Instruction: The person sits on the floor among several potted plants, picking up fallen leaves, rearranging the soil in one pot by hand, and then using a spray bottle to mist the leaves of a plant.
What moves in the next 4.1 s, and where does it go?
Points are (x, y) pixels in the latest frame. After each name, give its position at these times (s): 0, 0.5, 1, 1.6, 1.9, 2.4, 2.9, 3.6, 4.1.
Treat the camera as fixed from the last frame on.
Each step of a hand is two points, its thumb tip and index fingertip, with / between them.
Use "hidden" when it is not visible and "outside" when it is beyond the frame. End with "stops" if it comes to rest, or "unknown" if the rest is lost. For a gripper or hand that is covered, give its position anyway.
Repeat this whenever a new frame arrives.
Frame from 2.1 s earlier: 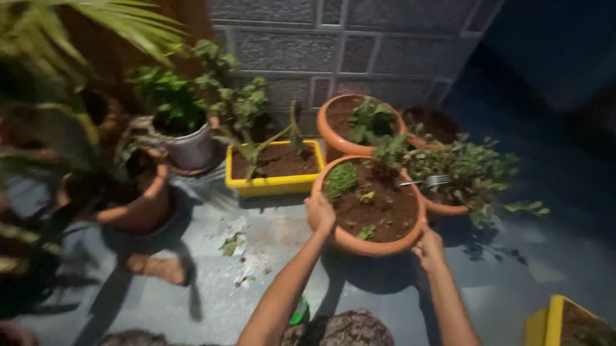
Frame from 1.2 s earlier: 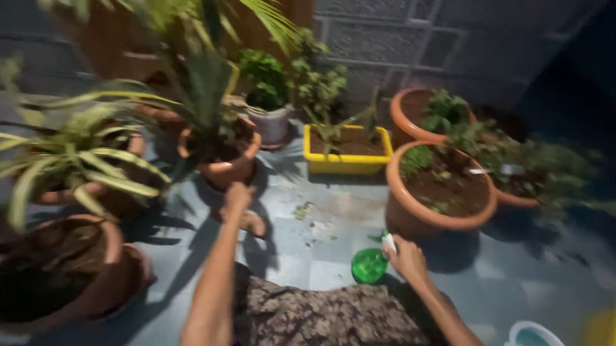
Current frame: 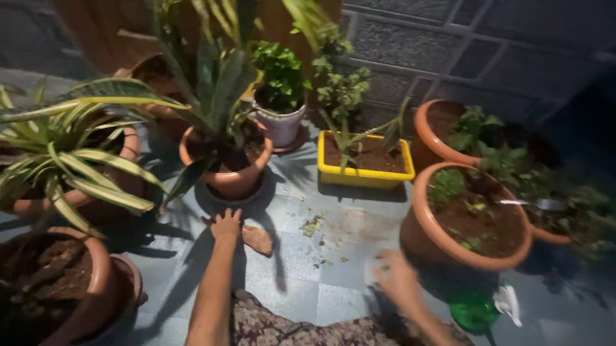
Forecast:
flat brick piece: (257, 239) (252, 240) (220, 218) (213, 215) stops
small brown stone: hidden (211, 227) (185, 218) stops
terracotta pot with red-leaved plant: (53, 288) (53, 288) (53, 288) (53, 288) (65, 296) (113, 292) (224, 239) (274, 238) (273, 239)
small pile of fallen leaves: (312, 226) (312, 226) (312, 226) (312, 226) (312, 226) (312, 226) (312, 226) (329, 249) (344, 269)
left hand: (239, 224)/(238, 209) (225, 231)/(223, 228) (195, 214)/(186, 211) (158, 261)/(158, 265) (72, 345)/(79, 340) outside/(66, 344) (172, 255)/(180, 263) (219, 247)/(224, 243) (209, 261)/(215, 246)
right hand: (377, 269)/(381, 257) (264, 249)/(265, 231) (228, 230)/(237, 211) (150, 246)/(150, 244) (124, 254)/(119, 258) (166, 268)/(152, 278) (269, 232)/(259, 241) (324, 227)/(330, 220) (336, 274)/(336, 264)

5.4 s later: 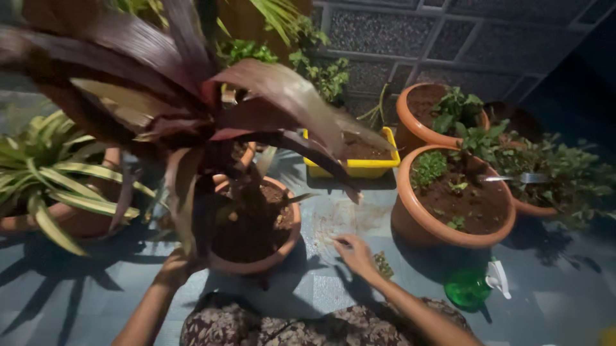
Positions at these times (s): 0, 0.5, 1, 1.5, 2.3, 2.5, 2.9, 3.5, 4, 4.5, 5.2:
terracotta pot with red-leaved plant: (250, 227) (262, 219) (328, 209) (332, 211) (330, 200) (338, 199) (327, 202) (330, 210) (341, 221) (329, 218) (329, 218)
metal fork: (518, 178) (518, 178) (518, 178) (518, 178) (518, 178) (518, 178) (518, 178) (532, 157) hidden hidden hidden
left hand: (193, 259)/(204, 246) (223, 216)/(227, 226) (294, 197)/(294, 203) (293, 206)/(292, 210) (294, 195)/(295, 211) (302, 193)/(299, 209) (293, 195)/(285, 209) (300, 221)/(297, 232) (322, 210)/(312, 195) (391, 199)/(373, 184) (381, 199)/(361, 188)
right hand: (338, 245)/(338, 239) (308, 222)/(302, 226) (370, 219)/(360, 220) (390, 217)/(389, 204) (511, 278)/(522, 268) (499, 262)/(505, 254) (493, 176)/(493, 177) (524, 145)/(528, 155) (517, 197)/(508, 196) (363, 243)/(368, 235) (364, 241)/(367, 239)

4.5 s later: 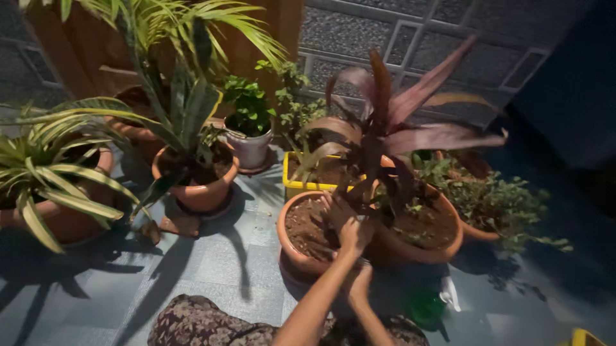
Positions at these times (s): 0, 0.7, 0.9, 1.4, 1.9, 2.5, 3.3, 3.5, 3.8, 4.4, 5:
terracotta pot with red-leaved plant: (316, 234) (316, 234) (316, 234) (317, 236) (313, 244) (316, 240) (324, 239) (319, 244) stops
metal fork: hidden hidden hidden (370, 251) (373, 265) (401, 273) hidden hidden hidden hidden hidden
left hand: (373, 220)/(357, 206) (366, 218)/(348, 209) (338, 240)/(338, 228) (300, 254)/(280, 244) (289, 223)/(294, 210) (291, 208)/(292, 205) (291, 241)/(280, 238) (296, 253)/(279, 221) (297, 269)/(284, 225) (290, 256)/(283, 223) (293, 265)/(281, 224)
right hand: (346, 262)/(351, 255) (347, 260)/(350, 259) (357, 253)/(359, 248) (361, 252)/(356, 251) (369, 259)/(372, 257) (394, 269)/(394, 264) (326, 261)/(328, 260) (319, 254)/(322, 254) (319, 249)/(320, 247) (315, 243)/(316, 240) (325, 266)/(326, 263)

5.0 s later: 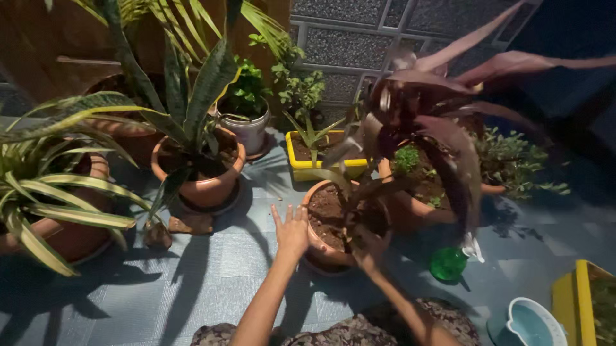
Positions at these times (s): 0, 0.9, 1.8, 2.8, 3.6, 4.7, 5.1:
left hand: (320, 245)/(301, 206) (320, 246)/(301, 202) (323, 250)/(303, 206) (316, 243)/(299, 206) (333, 237)/(305, 196) (371, 154)/(362, 141) (330, 242)/(303, 242)
right hand: (352, 241)/(352, 238) (375, 241)/(377, 232) (329, 213)/(332, 209) (360, 238)/(365, 238) (378, 234)/(378, 230) (378, 233)/(381, 224) (391, 217)/(383, 218)

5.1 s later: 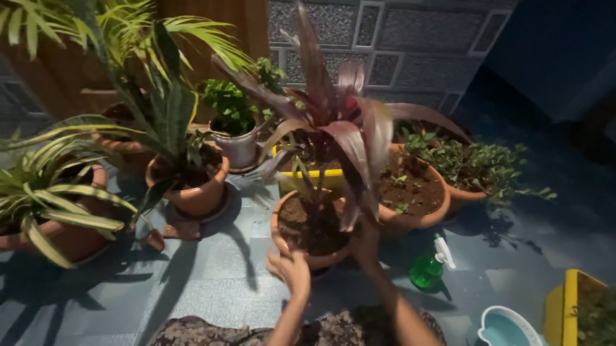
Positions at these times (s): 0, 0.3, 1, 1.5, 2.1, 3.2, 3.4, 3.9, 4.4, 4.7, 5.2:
left hand: (295, 246)/(270, 246) (290, 252)/(298, 252) (270, 220)/(270, 226) (300, 214)/(284, 195) (356, 222)/(323, 203) (355, 226)/(321, 206) (348, 221)/(320, 202) (353, 224)/(323, 204) (351, 223)/(319, 204) (348, 220)/(318, 202) (355, 226)/(323, 206)
right hand: (356, 221)/(350, 223) (352, 233)/(353, 226) (311, 257)/(311, 253) (320, 251)/(320, 247) (317, 247)/(321, 245) (326, 249)/(328, 245) (324, 249)/(326, 244) (304, 232)/(304, 228) (308, 251)/(308, 246) (311, 262)/(314, 254) (330, 264)/(336, 253)

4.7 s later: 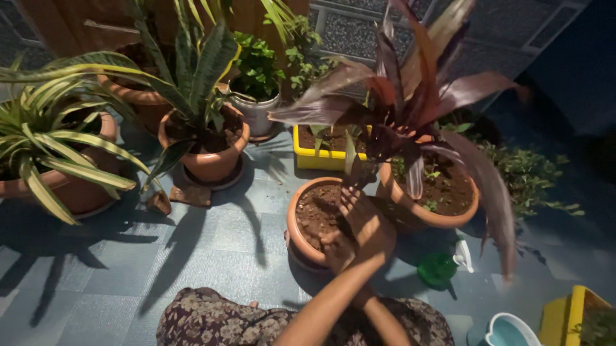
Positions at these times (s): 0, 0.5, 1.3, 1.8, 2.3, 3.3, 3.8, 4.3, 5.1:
terracotta pot with red-leaved plant: (332, 223) (332, 223) (332, 223) (332, 223) (332, 223) (326, 217) (320, 226) (328, 225) (331, 224)
left hand: (382, 215)/(354, 191) (389, 221)/(358, 196) (384, 221)/(363, 195) (378, 222)/(365, 194) (343, 208)/(346, 193) (300, 227)/(276, 216) (287, 201)/(287, 189) (328, 200)/(309, 185) (413, 136)/(400, 80)
right hand: (329, 248)/(333, 241) (347, 253)/(355, 243) (365, 258)/(380, 244) (328, 239)/(345, 220) (351, 254)/(374, 222) (371, 231)/(368, 233) (368, 238)/(370, 235) (356, 248)/(355, 244) (361, 246)/(363, 243)

